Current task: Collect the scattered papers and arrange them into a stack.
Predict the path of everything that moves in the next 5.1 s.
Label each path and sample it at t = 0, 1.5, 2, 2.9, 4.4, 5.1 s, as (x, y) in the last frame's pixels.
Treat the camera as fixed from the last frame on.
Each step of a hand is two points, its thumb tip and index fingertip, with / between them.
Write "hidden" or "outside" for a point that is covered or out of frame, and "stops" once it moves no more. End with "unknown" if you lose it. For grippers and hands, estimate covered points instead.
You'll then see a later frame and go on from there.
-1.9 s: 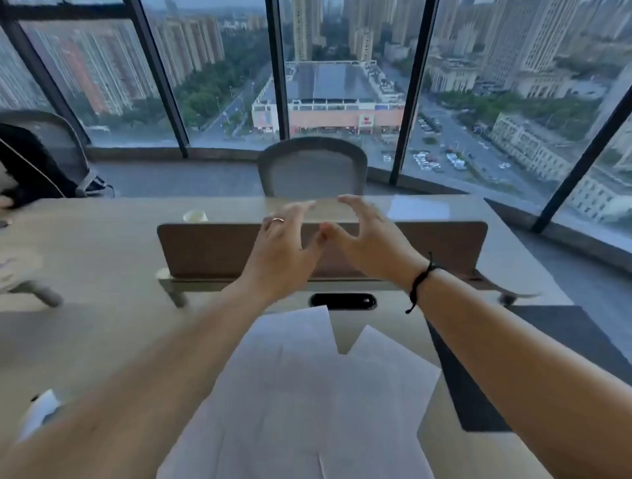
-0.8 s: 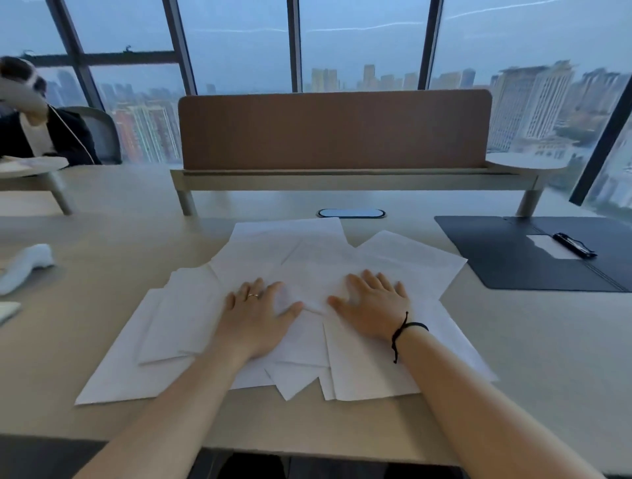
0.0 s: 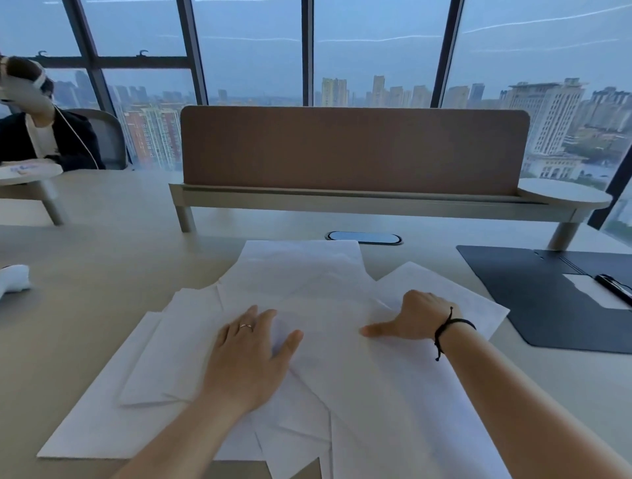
stack of white paper sheets: (336, 356) (322, 335) (325, 325) (319, 359) (297, 348) (302, 331)
left hand: (296, 332)/(275, 307) (258, 321)/(260, 298) (241, 308)/(253, 290) (272, 314)/(278, 291) (258, 303)/(257, 310) (262, 291)/(262, 279)
right hand: (359, 328)/(408, 321) (387, 321)/(424, 289) (440, 307)/(433, 305) (413, 277)/(408, 316) (331, 418)/(327, 410) (379, 304)/(371, 310)

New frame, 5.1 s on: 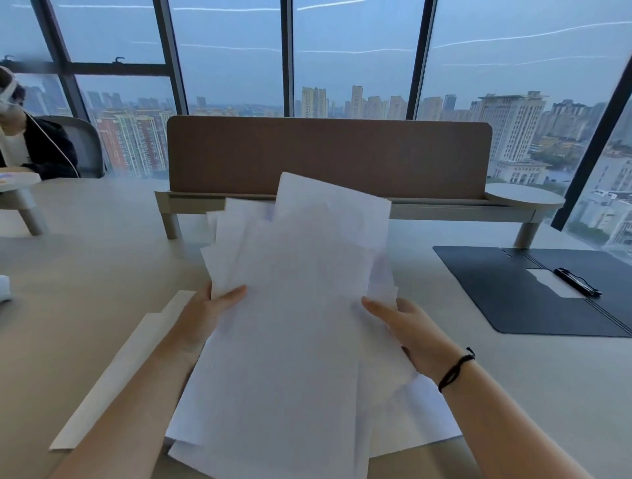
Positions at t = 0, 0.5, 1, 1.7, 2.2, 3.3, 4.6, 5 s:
stack of white paper sheets: (291, 331) (295, 351) (294, 354) (294, 353) (294, 350) (293, 334) (289, 333) (297, 327)
left hand: (255, 291)/(253, 281) (272, 309)/(269, 294) (263, 308)/(256, 273) (260, 315)/(262, 304) (254, 310)/(261, 295) (262, 300)/(257, 269) (251, 298)/(248, 278) (238, 293)/(238, 286)
right hand: (364, 299)/(357, 306) (390, 298)/(392, 315) (389, 308)/(381, 315) (375, 330)/(364, 332) (391, 303)/(386, 307) (358, 288)/(356, 279) (359, 296)/(382, 304) (364, 286)/(356, 307)

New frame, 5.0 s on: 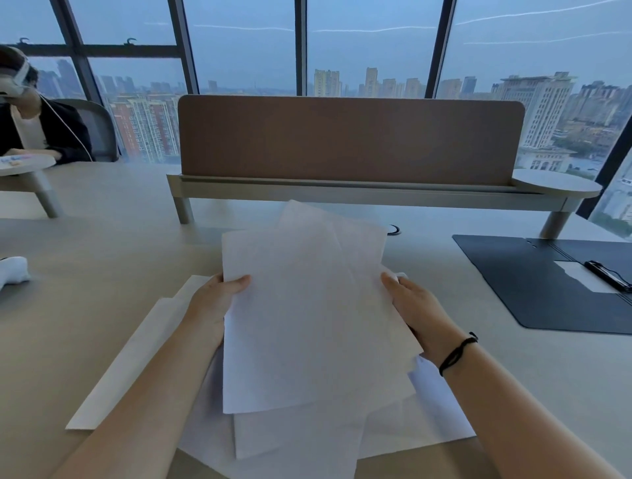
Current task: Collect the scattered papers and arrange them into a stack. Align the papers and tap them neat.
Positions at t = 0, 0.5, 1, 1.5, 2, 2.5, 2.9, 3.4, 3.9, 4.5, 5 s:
stack of white paper sheets: (311, 316) (338, 291) (359, 247) (354, 219) (359, 262) (272, 236) (242, 247) (246, 241) (248, 237) stops
left hand: (250, 279)/(251, 273) (285, 283)/(288, 266) (293, 232)/(290, 219) (299, 170)/(296, 171) (319, 251)/(317, 241) (246, 248)/(253, 247) (239, 274)/(247, 270) (239, 267)/(245, 268) (239, 260)/(247, 270) (238, 262)/(252, 264) (235, 260)/(247, 263)
right hand: (382, 276)/(373, 297) (391, 267)/(385, 257) (394, 240)/(408, 226) (413, 161)/(412, 164) (409, 241)/(398, 235) (392, 255)/(384, 275) (285, 318)/(306, 276) (262, 325)/(277, 271) (282, 295)/(307, 263) (292, 304)/(311, 277) (370, 288)/(367, 288)

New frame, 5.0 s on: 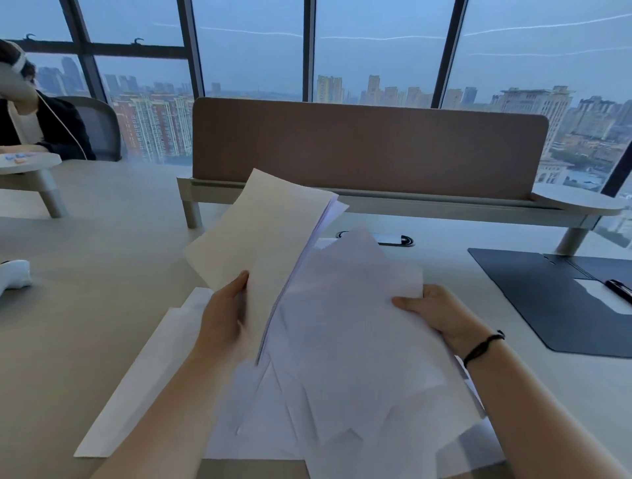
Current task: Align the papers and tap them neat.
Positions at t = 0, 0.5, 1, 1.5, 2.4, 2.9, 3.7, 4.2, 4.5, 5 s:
stack of white paper sheets: (267, 247) (333, 308) (337, 247) (374, 260) (383, 283) (380, 278) (280, 260) (326, 273) (300, 254) (300, 252)
left hand: (252, 272)/(264, 275) (296, 291)/(287, 279) (292, 235)/(238, 199) (338, 235)/(325, 230) (353, 258)/(345, 236) (346, 279)/(343, 268) (268, 286)/(278, 282) (305, 296)/(314, 301) (272, 274)/(284, 277) (279, 282)/(286, 286)
right hand: (390, 304)/(387, 304) (405, 282)/(398, 285) (405, 245)/(409, 243) (436, 259)/(440, 247) (436, 284)/(419, 276) (419, 299)/(410, 290) (406, 307)/(430, 295) (392, 329)/(394, 303) (400, 335)/(403, 294) (386, 360)/(377, 293)

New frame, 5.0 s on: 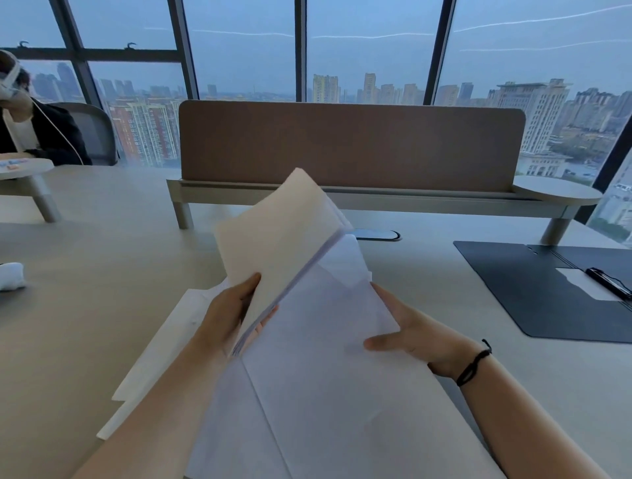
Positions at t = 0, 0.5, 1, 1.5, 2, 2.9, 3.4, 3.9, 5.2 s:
stack of white paper sheets: (281, 247) (298, 252) (282, 262) (301, 278) (298, 286) (311, 291) (335, 312) (336, 313) (342, 276)
left hand: (261, 276)/(269, 281) (263, 266)/(267, 262) (252, 270)/(251, 267) (265, 275)/(268, 272) (265, 278)/(264, 272) (261, 273)/(270, 270) (286, 293)/(295, 292) (286, 292)/(292, 288) (304, 222)/(290, 213)
right hand: (363, 347)/(357, 285) (374, 314)/(379, 268) (391, 296)/(400, 269) (370, 326)/(363, 303) (386, 301)/(374, 312) (417, 273)/(392, 285) unknown

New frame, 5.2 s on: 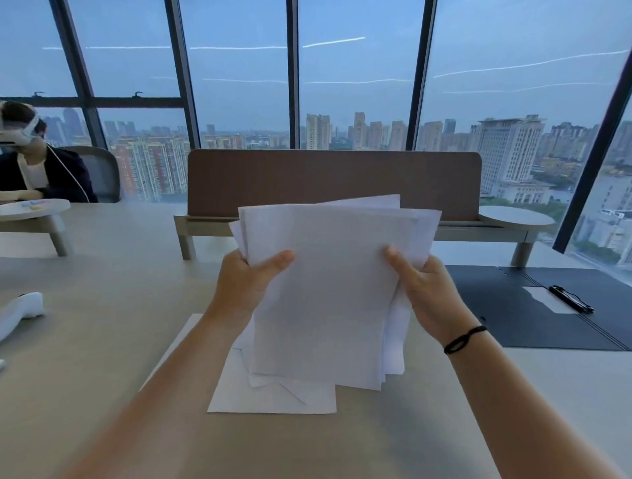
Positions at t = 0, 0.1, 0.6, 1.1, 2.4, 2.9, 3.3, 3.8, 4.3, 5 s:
stack of white paper sheets: (326, 291) (330, 282) (337, 281) (316, 280) (220, 267) (221, 266) (221, 266) (222, 265) (233, 260) (233, 258)
loose white paper sheets: (242, 365) (242, 365) (242, 365) (242, 365) (273, 330) (269, 345) (266, 349) (259, 353) (271, 371) (275, 374)
left hand: (295, 249)/(284, 242) (293, 236)/(288, 238) (304, 242)/(297, 221) (279, 281)/(285, 283) (223, 297)/(234, 286) unknown
right hand: (391, 249)/(377, 246) (380, 247)/(373, 242) (378, 260)/(374, 246) (385, 274)/(366, 296) (305, 301)/(333, 293) (291, 295)/(317, 292) (276, 303)/(303, 290) (264, 304)/(299, 283) (296, 338)/(310, 309) (264, 321)/(285, 314)

